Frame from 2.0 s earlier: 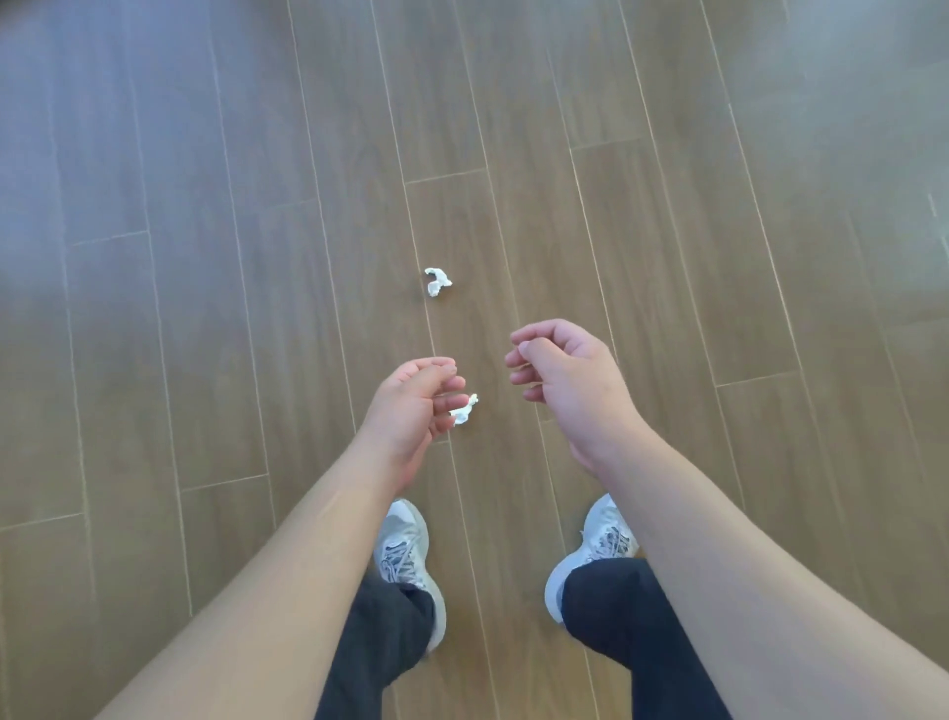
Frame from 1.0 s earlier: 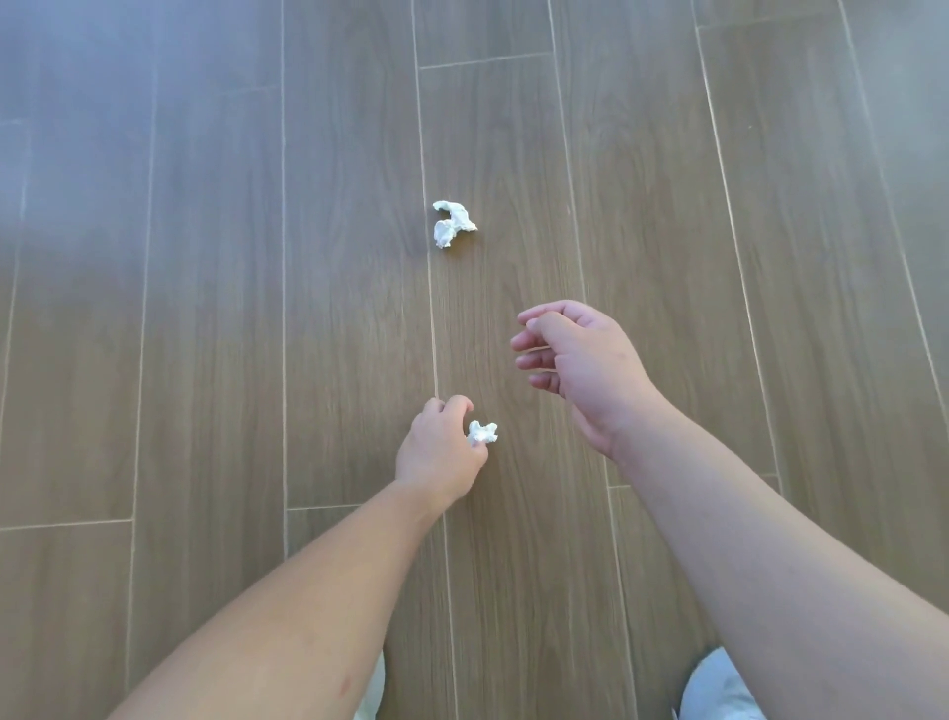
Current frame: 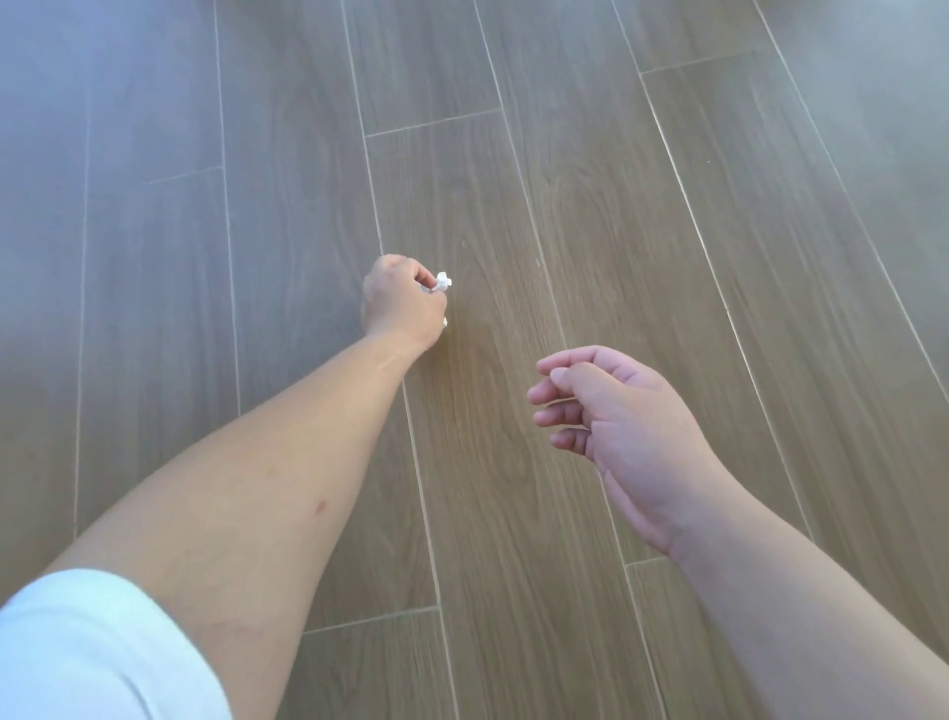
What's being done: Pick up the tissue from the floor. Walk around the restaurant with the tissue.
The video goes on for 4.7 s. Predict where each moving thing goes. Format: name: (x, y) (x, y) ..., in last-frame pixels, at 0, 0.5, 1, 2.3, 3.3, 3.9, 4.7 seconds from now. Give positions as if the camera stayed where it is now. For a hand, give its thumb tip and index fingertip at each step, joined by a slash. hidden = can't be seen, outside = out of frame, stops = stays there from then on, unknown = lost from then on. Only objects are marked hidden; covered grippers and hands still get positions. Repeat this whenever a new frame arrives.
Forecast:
crumpled white tissue: (443, 288) (470, 302) (509, 323) hidden hidden hidden hidden
crumpled white tissue: (429, 300) (439, 307) (474, 277) hidden hidden hidden hidden
left hand: (431, 290)/(434, 294) (431, 324)/(444, 324) (474, 285)/(471, 274) unknown
right hand: (559, 380)/(537, 373) (552, 363)/(530, 357) (580, 303)/(558, 293) unknown

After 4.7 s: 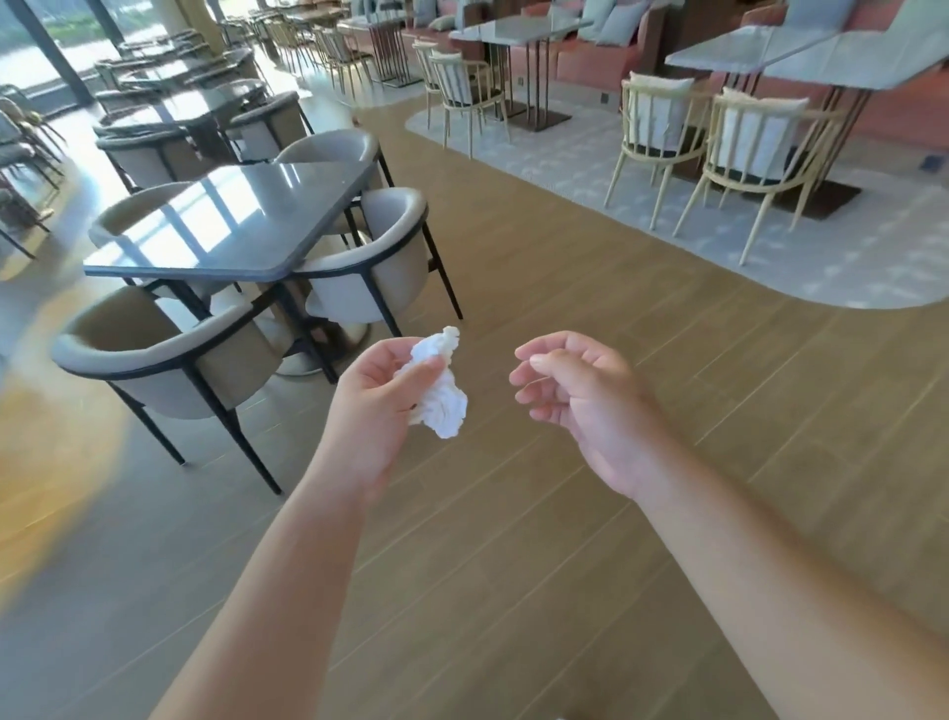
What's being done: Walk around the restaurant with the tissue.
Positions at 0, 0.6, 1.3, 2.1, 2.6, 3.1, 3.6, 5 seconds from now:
crumpled white tissue: (442, 407) (458, 259) (455, 178) (504, 87) (472, 78) (461, 73) (480, 50) (423, 26)
crumpled white tissue: (434, 349) (454, 224) (454, 151) (500, 67) (469, 62) (458, 59) (477, 38) (419, 16)
left hand: (439, 360)/(443, 357) (459, 226)/(460, 236) (452, 152)/(454, 159) (503, 70)/(504, 72) (470, 64)/(471, 66) (459, 60)/(459, 64) (479, 38)/(477, 42) (422, 16)/(420, 21)
right hand: (538, 364)/(517, 358) (521, 239)/(508, 234) (494, 146)/(486, 145) (539, 74)/(532, 72) (501, 66)/(495, 63) (481, 50)/(476, 51) (494, 31)/(489, 32) (444, 20)/(440, 18)

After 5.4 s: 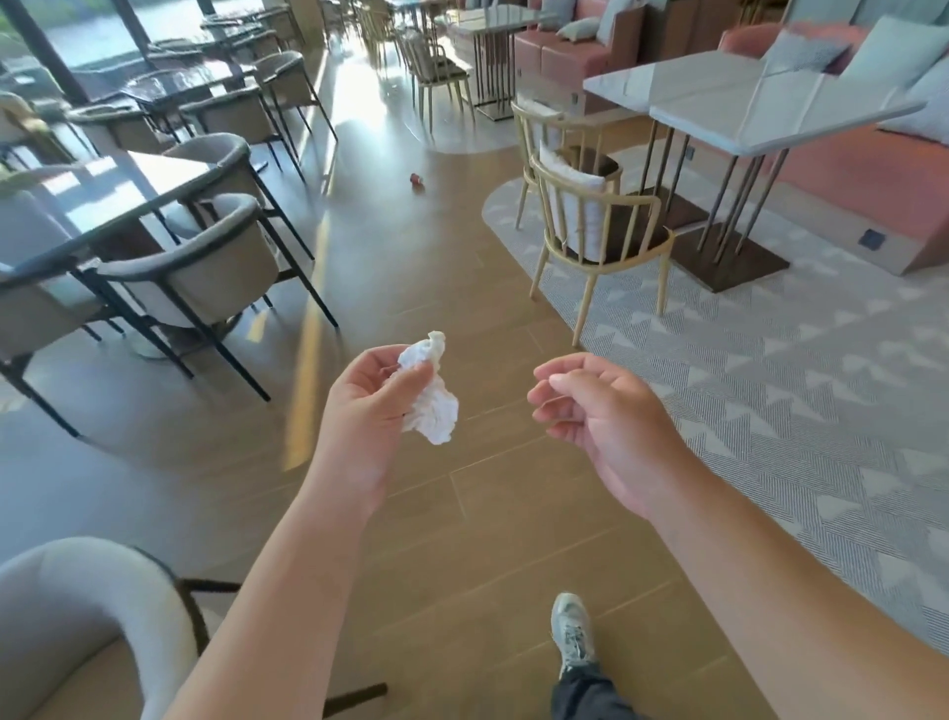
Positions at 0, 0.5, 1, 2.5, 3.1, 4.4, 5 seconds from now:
crumpled white tissue: (433, 413) (495, 245) (440, 190) (375, 61) (346, 57) (352, 28) (342, 32)
crumpled white tissue: (423, 352) (486, 202) (432, 161) (369, 45) (342, 45) (349, 19) (339, 25)
left hand: (437, 364)/(431, 362) (493, 208)/(486, 215) (435, 165)/(434, 169) (373, 46)/(371, 48) (344, 44)/(344, 49) (350, 18)/(350, 23) (339, 24)/(341, 30)
right hand: (554, 385)/(538, 379) (582, 192)/(571, 188) (504, 162)/(494, 158) (405, 49)/(399, 44) (374, 43)/(369, 40) (378, 21)/(375, 19) (364, 28)/(361, 26)

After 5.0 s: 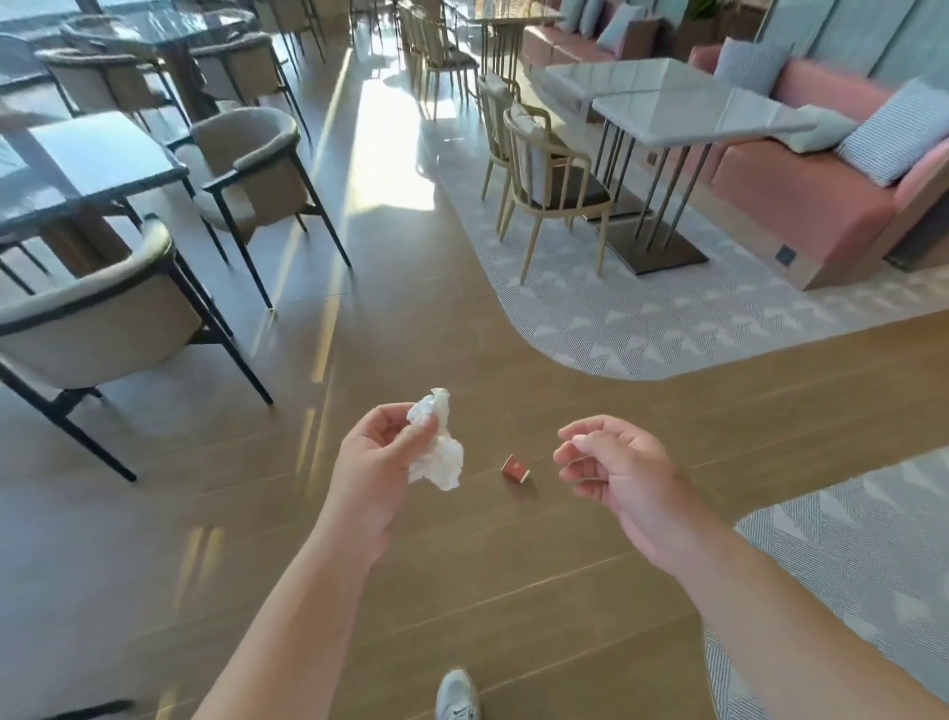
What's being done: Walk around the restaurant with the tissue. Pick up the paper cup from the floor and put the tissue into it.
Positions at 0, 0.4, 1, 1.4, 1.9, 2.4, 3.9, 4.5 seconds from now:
crumpled white tissue: (440, 462) (433, 362) (489, 319) (493, 350) (494, 431) (495, 448) (669, 189) hidden
crumpled white tissue: (430, 408) (428, 323) (485, 297) (489, 333) (486, 421) (488, 438) (668, 176) (738, 158)
red paper cup: (516, 469) (516, 469) (516, 469) (516, 469) (516, 468) (512, 491) (644, 265) (723, 243)
left hand: (435, 420)/(432, 415) (430, 328)/(431, 335) (485, 302)/(484, 297) (490, 338)/(489, 332) (488, 421)/(486, 422) (490, 439)/(488, 440) (664, 179)/(662, 185) (732, 169)/(745, 169)
right hand: (577, 444)/(560, 437) (537, 353)/(524, 347) (551, 330)/(544, 326) (533, 368)/(528, 364) (513, 449)/(516, 441) (507, 475)/(515, 465) (639, 217)/(667, 197) (704, 181)/(748, 172)

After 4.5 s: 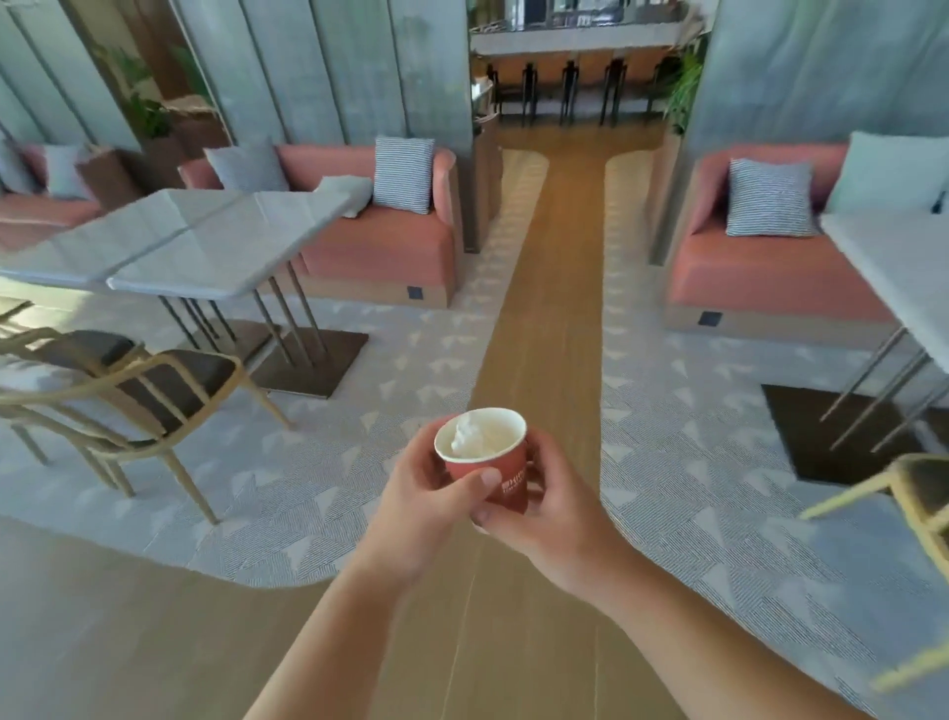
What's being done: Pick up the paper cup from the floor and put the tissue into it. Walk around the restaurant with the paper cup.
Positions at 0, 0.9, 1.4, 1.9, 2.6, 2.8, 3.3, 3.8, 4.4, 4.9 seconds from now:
crumpled white tissue: (469, 434) (784, 516) outside hidden hidden hidden hidden hidden hidden hidden
red paper cup: (488, 465) (776, 584) outside hidden hidden hidden hidden hidden hidden hidden
left hand: (496, 479)/(481, 428) (802, 598)/(796, 529) outside unknown
right hand: (466, 510)/(492, 435) outside unknown

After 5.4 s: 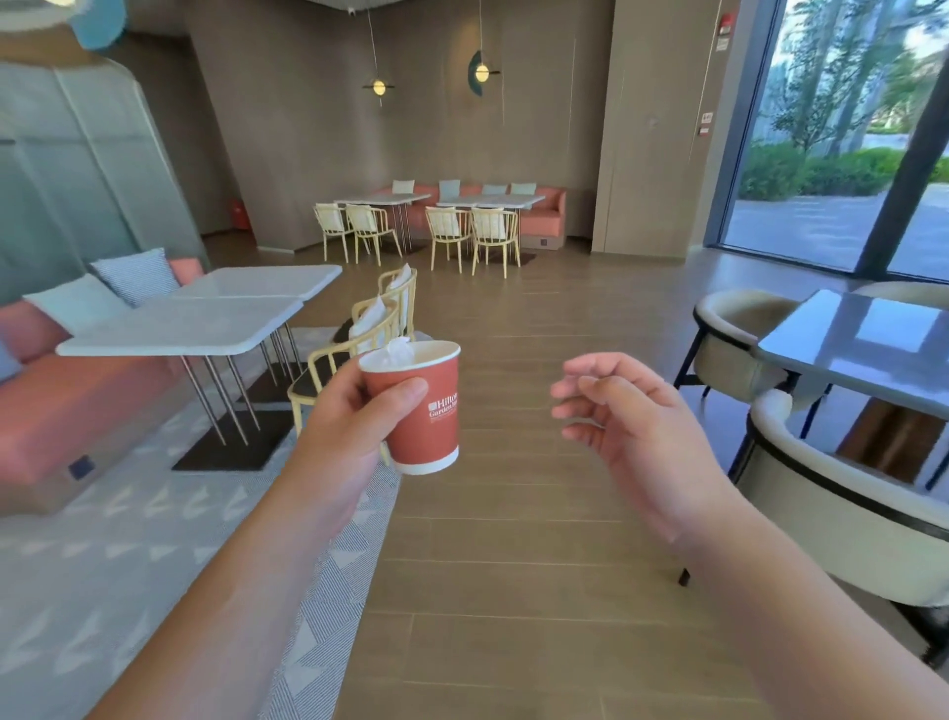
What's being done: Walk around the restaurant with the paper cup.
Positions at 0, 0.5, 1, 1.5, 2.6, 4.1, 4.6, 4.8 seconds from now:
crumpled white tissue: (396, 352) (436, 243) (425, 226) (424, 208) (438, 191) (445, 173) (427, 176) (416, 172)
red paper cup: (418, 407) (449, 274) (434, 246) (431, 224) (443, 200) (448, 180) (431, 182) (419, 178)
left hand: (416, 391)/(419, 355) (449, 260)/(447, 246) (434, 234)/(432, 232) (430, 213)/(431, 215) (442, 194)/(441, 195) (448, 175)/(446, 176) (431, 177)/(428, 178) (419, 173)/(417, 174)
right hand: (584, 391)/(564, 374) (545, 262)/(535, 252) (497, 231)/(491, 225) (471, 209)/(468, 208) (475, 191)/(473, 189) (469, 173)/(467, 172) (447, 175)/(446, 175) (436, 171)/(434, 171)

